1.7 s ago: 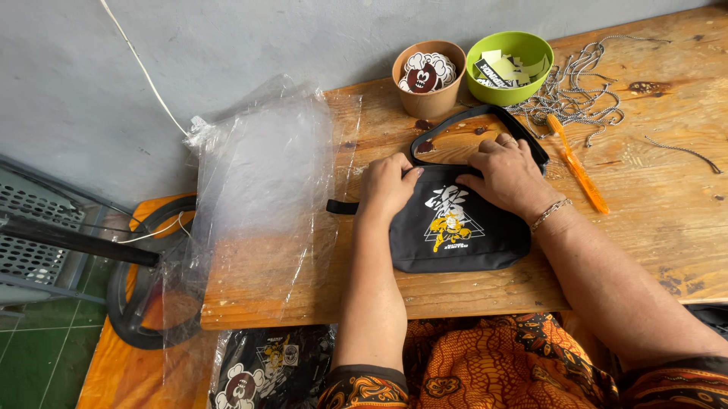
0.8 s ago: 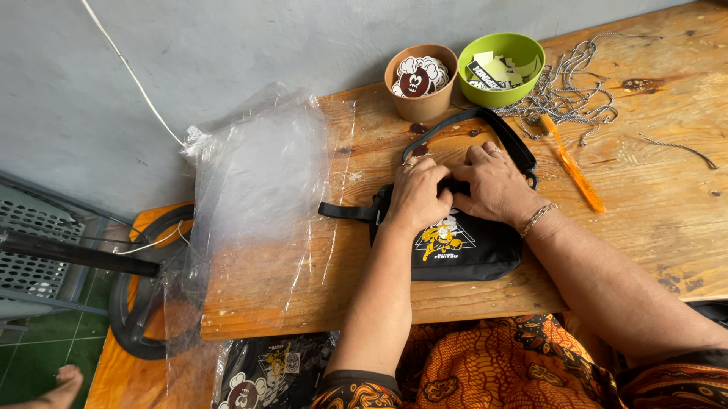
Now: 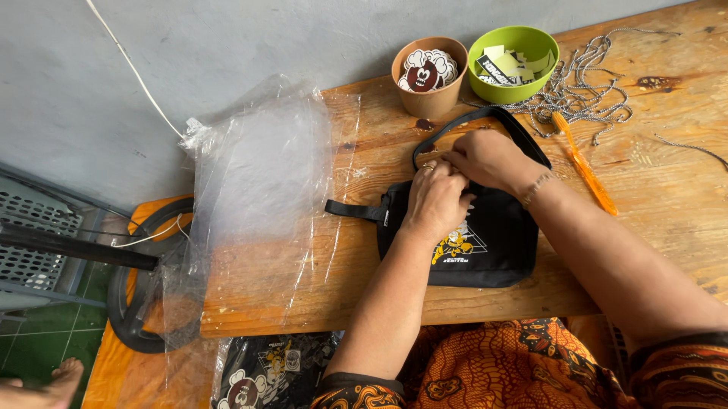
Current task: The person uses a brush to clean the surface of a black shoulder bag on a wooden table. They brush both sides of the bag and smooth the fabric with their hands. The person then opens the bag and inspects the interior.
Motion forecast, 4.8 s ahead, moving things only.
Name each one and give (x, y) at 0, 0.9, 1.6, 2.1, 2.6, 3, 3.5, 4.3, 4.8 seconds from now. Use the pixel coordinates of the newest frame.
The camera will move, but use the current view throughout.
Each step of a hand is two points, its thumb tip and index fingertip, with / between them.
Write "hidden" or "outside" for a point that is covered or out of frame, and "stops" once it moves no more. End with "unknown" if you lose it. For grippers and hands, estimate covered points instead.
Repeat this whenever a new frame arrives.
black shoulder bag with printed graphic: (461, 236) (464, 237) (459, 234) (460, 236) (459, 234) (460, 232) (458, 232) (462, 233) (473, 226)
left hand: (470, 195)/(465, 189) (475, 196)/(471, 192) (468, 194)/(471, 177) (477, 189)/(487, 178) (476, 188)/(480, 181) (473, 186)/(468, 182) (470, 187)/(452, 178) (457, 193)/(441, 185) (454, 191)/(438, 180)
right hand: (450, 154)/(459, 162) (496, 97)/(500, 104) (535, 81)/(546, 81) (466, 145)/(466, 128) (470, 161)/(466, 156) (467, 168)/(463, 171) (477, 183)/(460, 176) (481, 192)/(478, 180) (488, 182)/(482, 166)

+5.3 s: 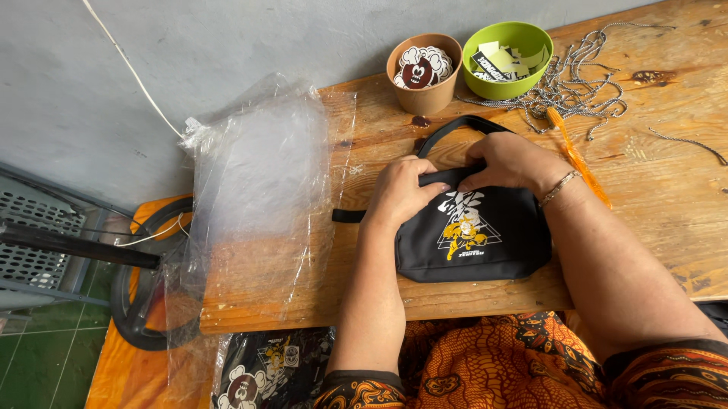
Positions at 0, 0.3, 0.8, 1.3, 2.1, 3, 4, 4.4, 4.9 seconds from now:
black shoulder bag with printed graphic: (471, 226) (470, 227) (471, 230) (477, 236) (470, 229) (459, 211) (476, 225) stops
left hand: (442, 187)/(437, 176) (442, 188)/(437, 176) (444, 187)/(445, 177) (453, 191)/(457, 181) (441, 191)/(439, 185) (432, 182)/(410, 181) (453, 195)/(446, 181) (450, 196)/(442, 183) (443, 197)/(433, 186)
right hand: (461, 188)/(467, 171) (467, 190)/(475, 173) (453, 132)/(469, 172) (475, 182)/(476, 187) (460, 162)/(466, 165) (474, 166)/(470, 148) (456, 158)/(416, 152) (452, 158)/(453, 154) (467, 167)/(468, 167)

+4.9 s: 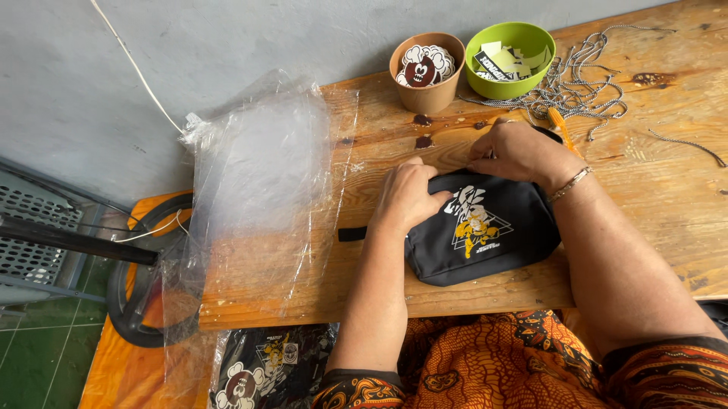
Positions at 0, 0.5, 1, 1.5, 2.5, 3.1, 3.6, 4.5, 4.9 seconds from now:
black shoulder bag with printed graphic: (480, 226) (472, 233) (472, 230) (482, 239) (473, 230) (476, 223) (477, 208) (480, 213) (489, 212)
left hand: (445, 195)/(435, 185) (442, 200)/(422, 187) (442, 196)/(432, 183) (458, 201)/(453, 188) (452, 192)/(422, 195) (411, 165)/(421, 153) (408, 173)/(403, 159) (435, 181)/(432, 177) (419, 173)/(414, 195)
right hand: (469, 166)/(470, 167) (465, 193)/(476, 185) (446, 186)/(463, 186) (454, 183)/(457, 183) (454, 160)/(456, 160) (459, 187)/(459, 181) (463, 169)/(464, 167) (447, 180)/(439, 165) (447, 184)/(437, 175)

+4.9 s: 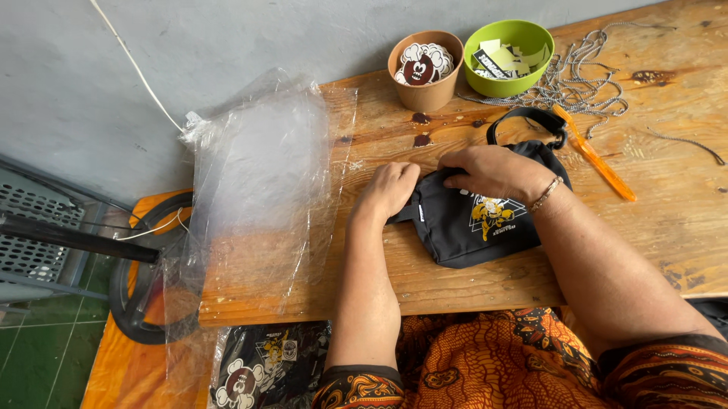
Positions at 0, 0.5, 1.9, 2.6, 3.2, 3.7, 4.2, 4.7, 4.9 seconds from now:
black shoulder bag with printed graphic: (486, 209) (485, 214) (459, 220) (457, 218) (461, 222) (460, 211) (457, 202) (459, 208) (459, 211)
left hand: (416, 171)/(412, 193) (417, 194)/(412, 175) (459, 195)/(446, 154) (452, 187)/(449, 176) (458, 191)/(460, 188) (454, 178)/(445, 177) (444, 169)/(438, 167) (448, 180)/(438, 184) (445, 182)/(439, 187)
right hand: (444, 182)/(434, 173) (442, 187)/(440, 185) (465, 183)/(457, 173) (517, 139)/(514, 126) (461, 128)/(462, 124) (492, 135)/(499, 118) (509, 135)/(487, 121) (497, 124)/(474, 129) (486, 125)/(479, 140)

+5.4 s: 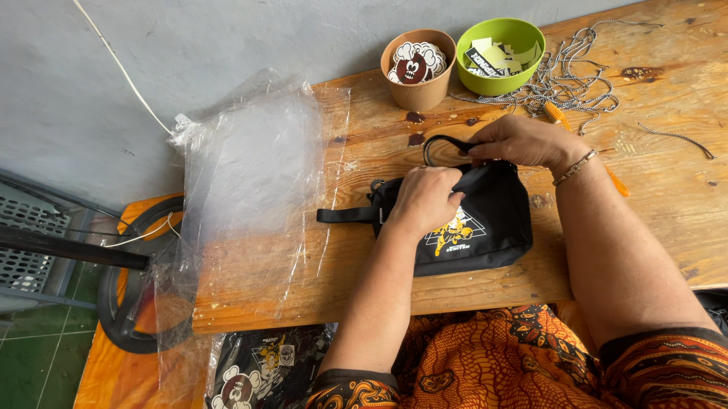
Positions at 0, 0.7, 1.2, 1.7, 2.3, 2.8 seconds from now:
left hand: (459, 195)/(450, 193) (458, 184)/(444, 170) (436, 182)/(435, 172) (425, 186)/(416, 178) (426, 188)/(410, 177) (412, 172)/(407, 164)
right hand: (467, 154)/(464, 158) (434, 153)/(440, 166) (446, 195)/(459, 183) (448, 197)/(456, 192) (454, 189)/(460, 184) (453, 175)/(461, 173)

